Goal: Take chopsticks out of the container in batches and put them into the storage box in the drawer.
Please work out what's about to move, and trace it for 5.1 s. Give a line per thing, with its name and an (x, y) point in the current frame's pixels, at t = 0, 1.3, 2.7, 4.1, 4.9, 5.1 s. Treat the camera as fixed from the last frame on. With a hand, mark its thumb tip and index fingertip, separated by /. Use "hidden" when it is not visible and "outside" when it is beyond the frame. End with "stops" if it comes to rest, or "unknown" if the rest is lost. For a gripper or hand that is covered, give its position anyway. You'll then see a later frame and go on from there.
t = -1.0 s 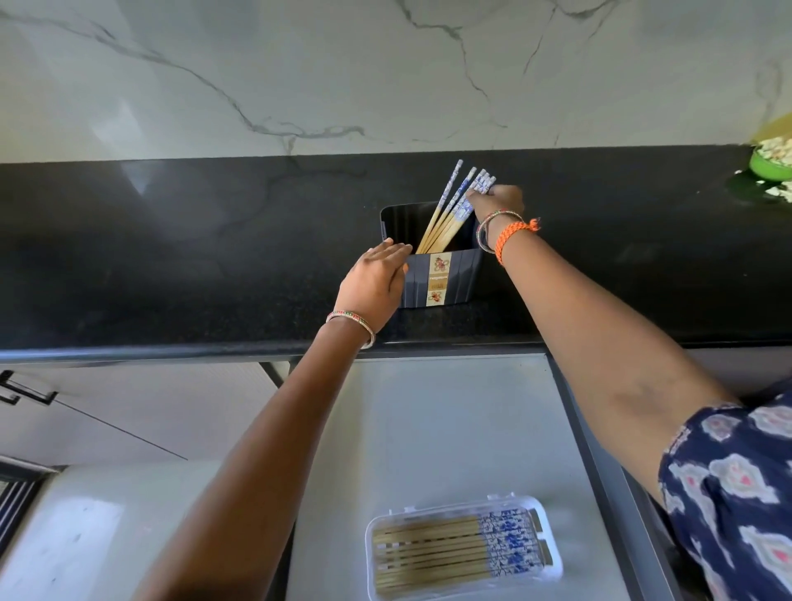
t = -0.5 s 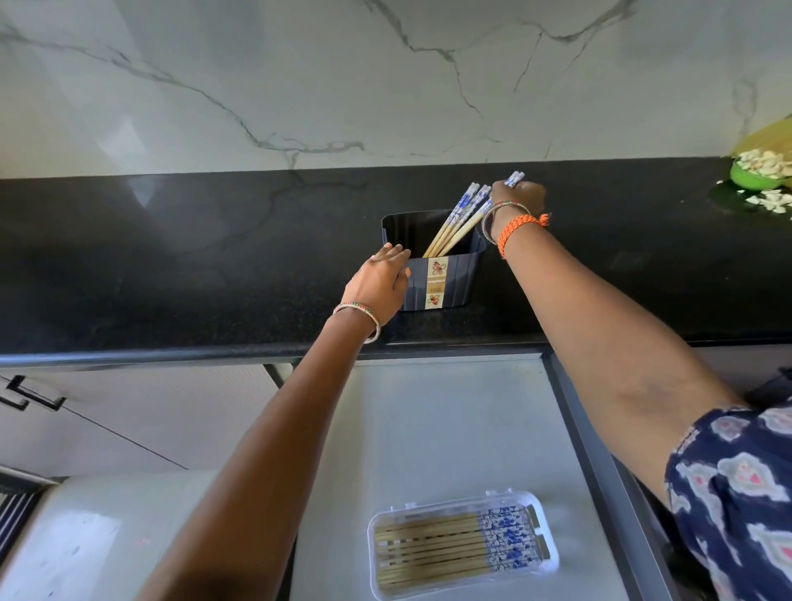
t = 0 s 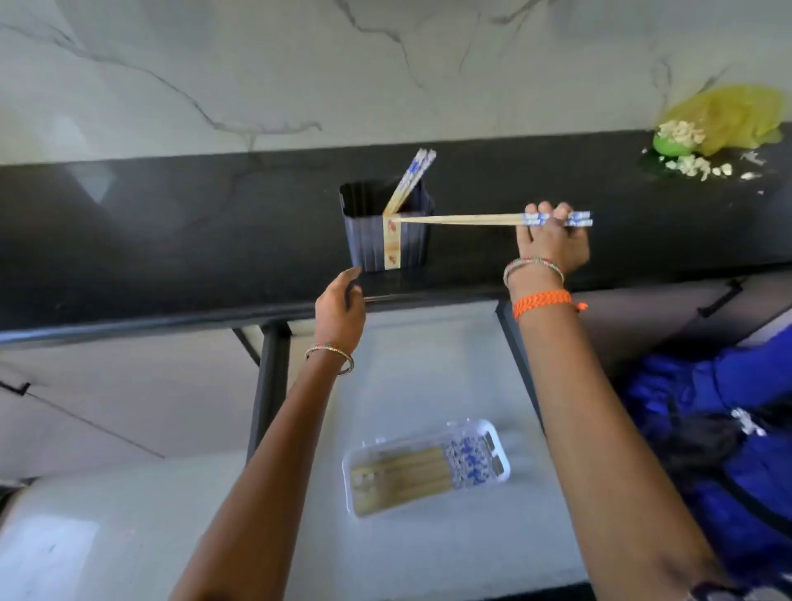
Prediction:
bunch of wooden chopsticks with blue-white ends: (491, 219) (415, 462) hidden hidden hidden hidden
bunch of wooden chopsticks with blue-white ends: (413, 182) (413, 182) (412, 184) (422, 464) hidden hidden
left hand: (353, 288)/(356, 268) (346, 474)/(350, 467) (364, 214)/(368, 206) (348, 483)/(348, 481) (343, 460)/(338, 429) (352, 334)/(352, 307)
right hand: (546, 212)/(546, 209) (429, 469)/(411, 456) (417, 158)/(420, 160) (488, 443)/(472, 436) (454, 433)/(451, 426) (447, 311)/(438, 302)

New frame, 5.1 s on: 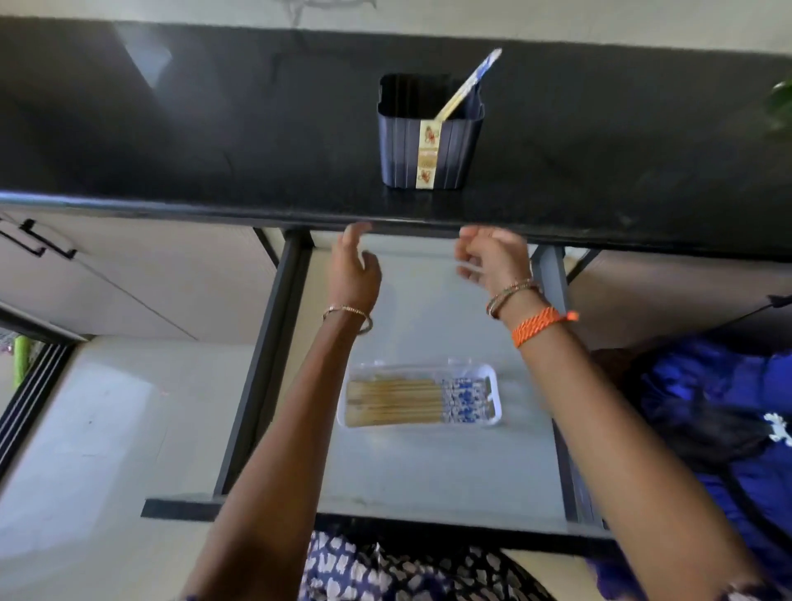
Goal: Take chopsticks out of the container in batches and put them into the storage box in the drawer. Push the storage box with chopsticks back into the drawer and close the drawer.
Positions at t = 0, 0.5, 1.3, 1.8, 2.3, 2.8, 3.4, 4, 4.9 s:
bunch of wooden chopsticks with blue-white ends: (468, 86) (466, 100) (494, 67) (425, 336) (410, 389) (411, 412) hidden hidden hidden
clear plastic storage box: (420, 395) (420, 395) (420, 395) (420, 395) (420, 395) (420, 395) (420, 395) (412, 411) (417, 289)
kitchen drawer with dark frame: (415, 378) (415, 378) (415, 378) (415, 378) (415, 378) (415, 378) (415, 378) (415, 378) (419, 293)
left hand: (363, 256)/(369, 227) (392, 138)/(397, 116) (369, 172)/(380, 149) (336, 373)/(339, 358) (340, 411)/(341, 402) (339, 410)/(346, 411) (348, 416)/(338, 396) (364, 452)/(374, 440) (391, 372)/(391, 361)
right hand: (470, 248)/(461, 236) (480, 58)/(486, 73) (587, 59)/(582, 66) (492, 337)/(495, 337) (469, 386)/(461, 383) (464, 387)/(464, 384) (438, 414)/(430, 420) (454, 457)/(445, 444) (429, 373)/(423, 367)

